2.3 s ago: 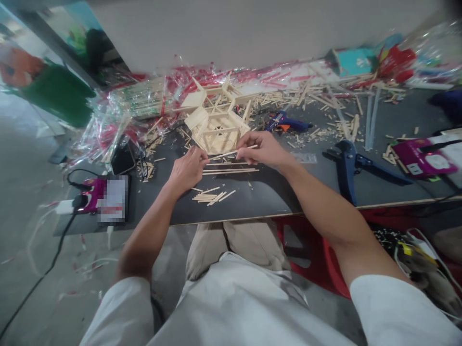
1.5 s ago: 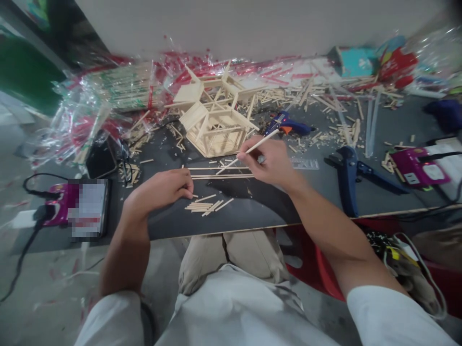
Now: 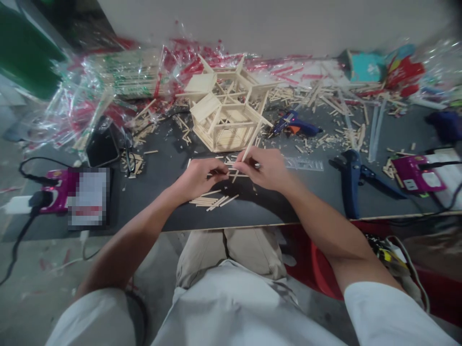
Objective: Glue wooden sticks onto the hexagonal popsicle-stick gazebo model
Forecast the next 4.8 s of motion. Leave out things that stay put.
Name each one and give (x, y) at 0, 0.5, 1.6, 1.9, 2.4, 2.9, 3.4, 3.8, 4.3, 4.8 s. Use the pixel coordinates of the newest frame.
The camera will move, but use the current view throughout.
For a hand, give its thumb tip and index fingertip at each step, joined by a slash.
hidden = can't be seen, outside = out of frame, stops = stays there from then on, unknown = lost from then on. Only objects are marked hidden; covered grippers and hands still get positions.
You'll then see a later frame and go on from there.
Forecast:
long thin wooden stick: (250, 141) (236, 141) (242, 151) (246, 148) (249, 145) (261, 127) (256, 124) (267, 128) (269, 135) (275, 147)
left hand: (226, 175)/(227, 176) (226, 171)/(226, 166) (230, 174)/(231, 161) (230, 175)/(231, 164) (231, 173)/(232, 167) (241, 173)/(237, 181) (240, 176)/(235, 180) (242, 173)/(236, 176) (233, 166)/(230, 177) (237, 175)/(232, 183)
right hand: (230, 168)/(239, 168) (225, 169)/(230, 170) (231, 174)/(236, 176) (230, 174)/(236, 177) (231, 172)/(237, 175) (227, 172)/(240, 170) (225, 173)/(238, 169) (230, 172)/(239, 170) (276, 173)/(280, 166) (343, 186)/(368, 171)

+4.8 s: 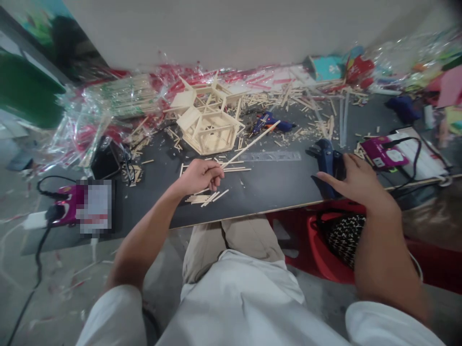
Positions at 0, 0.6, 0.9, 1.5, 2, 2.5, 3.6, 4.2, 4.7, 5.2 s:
long thin wooden stick: (250, 145) (247, 143) (247, 140) (243, 142) (240, 146) (241, 146) (250, 129) stops
blue-handled cutting pliers: (331, 161) (312, 168) (257, 175) (247, 177) (245, 175) (246, 172) (242, 172) (291, 160) (319, 156) (318, 159)
short cut wooden stick piece: hidden hidden hidden hidden hidden hidden (221, 171) (212, 163) (212, 164) (226, 174)
left hand: (223, 172)/(220, 180) (227, 172)/(222, 181) (225, 172)/(223, 180) (224, 174)/(226, 182) (226, 172)/(226, 182) (225, 171)/(225, 181) (226, 171)/(222, 181) (213, 165)/(215, 167) (214, 169)/(216, 170) (222, 178)/(222, 176)
right hand: (322, 173)/(341, 156) (308, 177)/(311, 180) (254, 185)/(257, 187) (241, 185)/(251, 190) (239, 177)/(250, 189) (238, 174)/(248, 187) (236, 174)/(247, 183) (285, 168)/(297, 166) (314, 166)/(336, 157) (288, 145)/(291, 138)

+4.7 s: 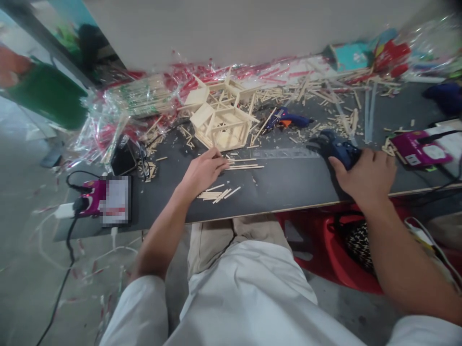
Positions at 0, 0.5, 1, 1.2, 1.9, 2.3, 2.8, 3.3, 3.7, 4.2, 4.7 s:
long thin wooden stick: (263, 128) (263, 128) (258, 137) (256, 141) (250, 152) (249, 141) (241, 136) (238, 145) (233, 147) stops
short cut wooden stick piece: (224, 160) (238, 171) (236, 182) stops
left hand: (227, 165)/(228, 167) (234, 174)/(233, 173) (232, 177)/(228, 179) (232, 179)/(228, 182) (229, 163)/(231, 165) (235, 163)/(233, 166) (238, 165)/(239, 165) (232, 166)/(232, 155) (238, 167)/(229, 153) (235, 169)/(227, 151) (236, 164)/(226, 151)
right hand: (335, 163)/(362, 153) (306, 140)/(309, 133) (259, 132)/(256, 136) (259, 133)/(255, 139) (246, 158)/(239, 165) (236, 156)/(229, 162) (232, 158)/(238, 159) (230, 160)/(236, 161) (226, 164)/(233, 165) (225, 165)/(235, 167) (226, 161)/(236, 164)

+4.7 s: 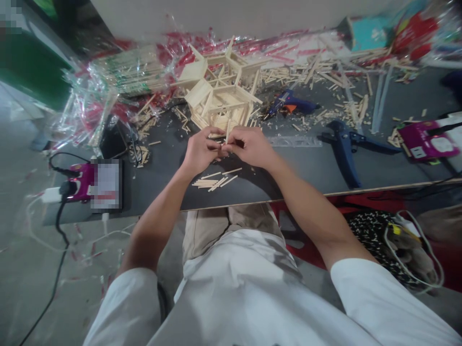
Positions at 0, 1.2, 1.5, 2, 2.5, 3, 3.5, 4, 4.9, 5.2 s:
long thin wooden stick: (228, 130) (231, 125) (228, 131) (231, 131) (233, 126) (240, 118) (240, 120) (242, 125) (244, 129) (245, 132)
blue-handled cutting pliers: (347, 145) (347, 145) (347, 145) (347, 145) (347, 145) (347, 145) (347, 145) (336, 148) (314, 155) (264, 155)
left hand: (234, 151)/(223, 136) (234, 152)/(222, 136) (232, 154)/(224, 140) (224, 153)/(227, 138) (233, 153)/(227, 139) (240, 145)/(236, 155) (238, 147)/(229, 160) (229, 152)/(227, 161) (234, 154)/(230, 165) (232, 156)/(230, 166)

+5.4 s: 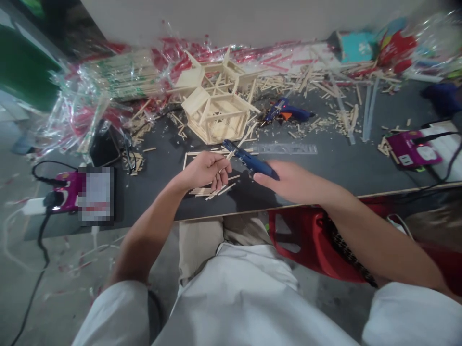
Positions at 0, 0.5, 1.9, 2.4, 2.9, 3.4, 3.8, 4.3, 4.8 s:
long thin wooden stick: (242, 141) (237, 145) (256, 168) (256, 168) (260, 173) (243, 149) (226, 148) (222, 153) (221, 155)
blue-handled cutting pliers: (256, 165) (249, 168) (288, 164) (342, 162) stops
short cut wooden stick piece: hidden hidden (204, 167) (212, 173) stops
left hand: (231, 163)/(228, 174) (227, 165)/(225, 176) (201, 172)/(205, 175) (205, 173)/(209, 174) (220, 159)/(223, 161) (219, 157)/(218, 157) (221, 159)/(220, 158) (220, 161)/(218, 155) (222, 161)/(218, 147)
right hand: (251, 176)/(262, 183) (244, 174)/(262, 186) (287, 173)/(296, 169) (334, 171)/(361, 163) (273, 175)/(270, 170) (248, 157)/(246, 152) (224, 150)/(228, 154) (218, 158)/(223, 160) (218, 159)/(221, 161)

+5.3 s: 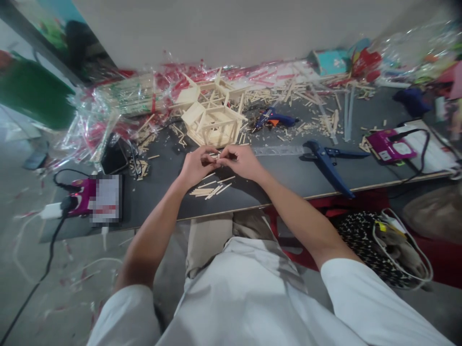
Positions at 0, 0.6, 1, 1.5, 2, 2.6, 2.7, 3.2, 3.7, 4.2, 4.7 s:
left hand: (222, 165)/(217, 154) (221, 165)/(215, 156) (219, 166)/(214, 156) (216, 166)/(216, 154) (219, 166)/(216, 153) (223, 167)/(216, 153) (222, 167)/(216, 153) (221, 166)/(216, 154) (221, 166)/(216, 153) (229, 160)/(226, 169) (228, 160)/(223, 169)

